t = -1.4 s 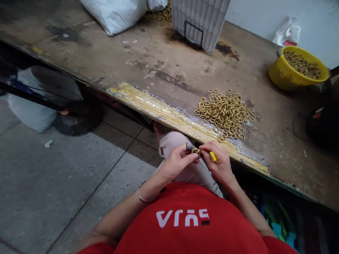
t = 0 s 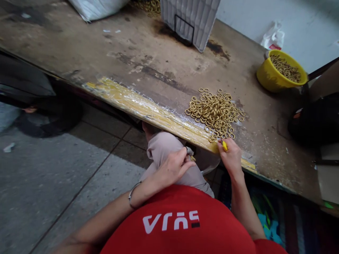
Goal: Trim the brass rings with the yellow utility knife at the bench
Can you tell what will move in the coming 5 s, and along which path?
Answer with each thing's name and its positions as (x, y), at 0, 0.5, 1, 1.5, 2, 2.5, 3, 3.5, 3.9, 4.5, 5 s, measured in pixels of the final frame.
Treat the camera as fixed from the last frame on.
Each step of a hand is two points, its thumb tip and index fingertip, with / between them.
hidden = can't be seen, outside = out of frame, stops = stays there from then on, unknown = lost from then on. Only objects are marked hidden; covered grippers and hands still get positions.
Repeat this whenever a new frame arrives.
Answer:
yellow utility knife: (225, 145) (216, 141) (206, 150) (198, 155) (216, 139) (208, 147) (201, 150) (196, 153) (195, 153) (194, 153) (203, 147)
brass ring: (213, 140) (205, 141) (192, 151) (194, 150) (196, 158) hidden hidden hidden hidden hidden hidden
brass ring: hidden hidden hidden hidden hidden (195, 145) (187, 144) (190, 146) (189, 146) (187, 147) (181, 151)
left hand: (194, 162)/(186, 163) (193, 155)/(189, 158) (191, 155)/(192, 156) (194, 154)/(191, 156) (195, 163)/(192, 163) (195, 152)/(192, 149) (188, 147)/(186, 148) (191, 149)/(189, 150) (191, 149)/(188, 151) (189, 150)/(186, 151) (183, 153)/(184, 158)
right hand: (219, 143)/(217, 142) (207, 141)/(208, 146) (195, 145)/(197, 151) (197, 153)/(195, 152) (217, 140)/(215, 138) (198, 140)/(201, 144) (195, 148)/(194, 151) (196, 152)/(193, 151) (194, 150)/(193, 151) (193, 147)/(192, 150) (190, 147)/(188, 147)

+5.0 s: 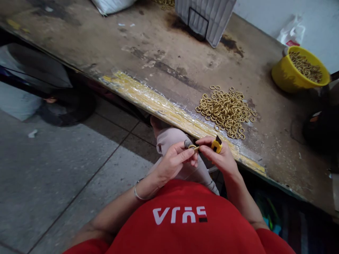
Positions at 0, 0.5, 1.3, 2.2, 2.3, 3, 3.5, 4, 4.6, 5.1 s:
yellow utility knife: (216, 146) (212, 150) (214, 151) (214, 149) (213, 149) (217, 152) (217, 154) (206, 157) (224, 135) (223, 136)
brass ring: (193, 147) (195, 149) (196, 148) (194, 147) (194, 148) (199, 150) (201, 152) (200, 148) (203, 154) hidden
brass ring: (217, 128) (217, 128) (217, 128) (217, 128) (217, 128) (217, 128) (217, 128) (217, 128) (217, 128) (208, 134)
left hand: (196, 150)/(196, 155) (198, 153)/(196, 155) (195, 149)/(197, 153) (194, 147)/(194, 148) (195, 147)/(195, 149) (198, 151)/(196, 153) (201, 154)/(200, 156) (201, 154)/(199, 157) (203, 163)/(200, 164) (201, 147)/(197, 148)
right hand: (203, 145)/(200, 145) (200, 146)/(199, 151) (205, 144)/(202, 150) (198, 149)/(197, 145) (199, 149)/(197, 146) (202, 150)/(199, 150) (204, 151)/(199, 151) (208, 155)/(201, 151) (225, 136)/(221, 132) (211, 133)/(211, 138)

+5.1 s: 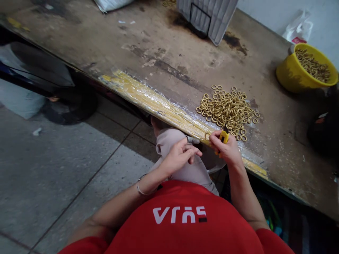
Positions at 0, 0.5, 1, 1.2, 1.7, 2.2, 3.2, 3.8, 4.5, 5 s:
yellow utility knife: (223, 138) (213, 151) (204, 147) (215, 131) (218, 133) (208, 150) (204, 151) (211, 126) (212, 143) (202, 150)
brass ring: (208, 136) (200, 149) (199, 145) (202, 154) hidden hidden hidden hidden hidden hidden
brass ring: hidden hidden hidden hidden (202, 133) (199, 147) (198, 143) (201, 157) hidden hidden
left hand: (201, 150)/(196, 150) (202, 154)/(198, 155) (198, 155)/(194, 159) (200, 160)/(196, 164) (197, 147)/(193, 146) (200, 152)/(197, 155) (196, 150)/(194, 155) (202, 160)/(194, 163) (196, 147)/(195, 150) (198, 149)/(196, 153)
right hand: (210, 135)/(211, 140) (202, 148)/(200, 151) (212, 143)/(209, 143) (217, 132)/(214, 130) (206, 129)/(206, 135) (203, 148)/(199, 148) (204, 149)/(200, 149) (216, 129)/(213, 127) (200, 141)/(201, 148) (203, 146)/(201, 149)

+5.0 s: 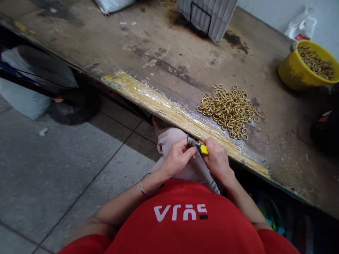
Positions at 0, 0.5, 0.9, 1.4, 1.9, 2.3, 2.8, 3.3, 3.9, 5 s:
yellow utility knife: (203, 149) (205, 145) (217, 123) (220, 136) (214, 148) (204, 153) (218, 135) (219, 129) (206, 150) (222, 137)
brass ring: (200, 143) (197, 147) (203, 157) hidden hidden hidden hidden hidden hidden hidden
brass ring: hidden hidden hidden (202, 138) (197, 147) (199, 146) (201, 157) hidden hidden hidden
left hand: (199, 148)/(197, 151) (197, 155)/(195, 158) (204, 161)/(197, 159) (195, 142)/(191, 142) (197, 150)/(193, 153) (198, 151)/(195, 154) (198, 158)/(196, 163) (199, 152)/(193, 155) (196, 148)/(194, 153) (199, 151)/(194, 153)
right hand: (203, 145)/(202, 147) (210, 143)/(207, 144) (220, 124)/(218, 123) (207, 134)/(207, 140) (200, 148)/(199, 148) (203, 150)/(199, 149) (221, 139)/(216, 137) (214, 129)/(214, 133) (202, 147)/(200, 149) (210, 135)/(213, 142)

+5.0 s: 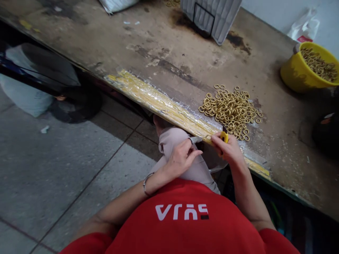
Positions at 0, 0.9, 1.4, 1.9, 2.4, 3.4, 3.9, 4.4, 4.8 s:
yellow utility knife: (224, 138) (205, 151) (234, 129) (220, 144) (211, 153) (227, 132) (218, 150) (208, 152) (228, 131)
brass ring: (208, 138) (201, 146) (204, 157) hidden hidden hidden hidden hidden hidden
left hand: (201, 151)/(196, 153) (200, 151)/(197, 156) (204, 161)/(197, 161) (205, 154)/(198, 156) (200, 150)/(196, 154) (198, 157)/(193, 158) (203, 149)/(201, 153) (202, 153)/(197, 158) (203, 161)/(199, 160)
right hand: (212, 135)/(214, 143) (206, 147)/(205, 150) (234, 130)/(233, 129) (207, 141)/(209, 145) (205, 151)/(201, 148) (228, 134)/(227, 133) (206, 148)/(204, 149) (211, 148)/(205, 146) (234, 134)/(229, 129)

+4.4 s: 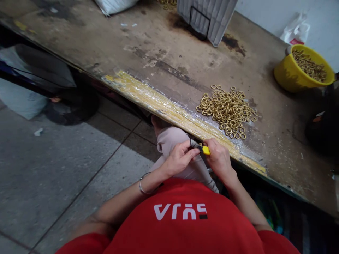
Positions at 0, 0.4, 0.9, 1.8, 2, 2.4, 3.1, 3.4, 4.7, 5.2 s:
yellow utility knife: (206, 150) (225, 130) (225, 130) (210, 150) (214, 149) (203, 153) (221, 129) (217, 138) (205, 152) (222, 139)
brass ring: (200, 145) (200, 153) (198, 150) hidden hidden hidden hidden hidden hidden hidden
brass ring: hidden hidden hidden hidden hidden hidden hidden (206, 137) (201, 147) (198, 162)
left hand: (199, 150)/(195, 156) (201, 159)/(196, 158) (196, 154)/(191, 158) (198, 152)/(195, 151) (197, 149)/(195, 152) (200, 151)/(196, 154) (203, 157)/(195, 157) (199, 146)/(195, 149) (202, 151)/(199, 154) (195, 165)/(193, 170)
right hand: (208, 146)/(203, 145) (230, 132)/(226, 128) (227, 132)/(223, 128) (199, 148)/(199, 152) (201, 147)/(199, 152) (205, 154)/(199, 151) (224, 131)/(222, 130) (212, 138)/(209, 138) (207, 150)/(202, 148) (224, 141)/(219, 137)

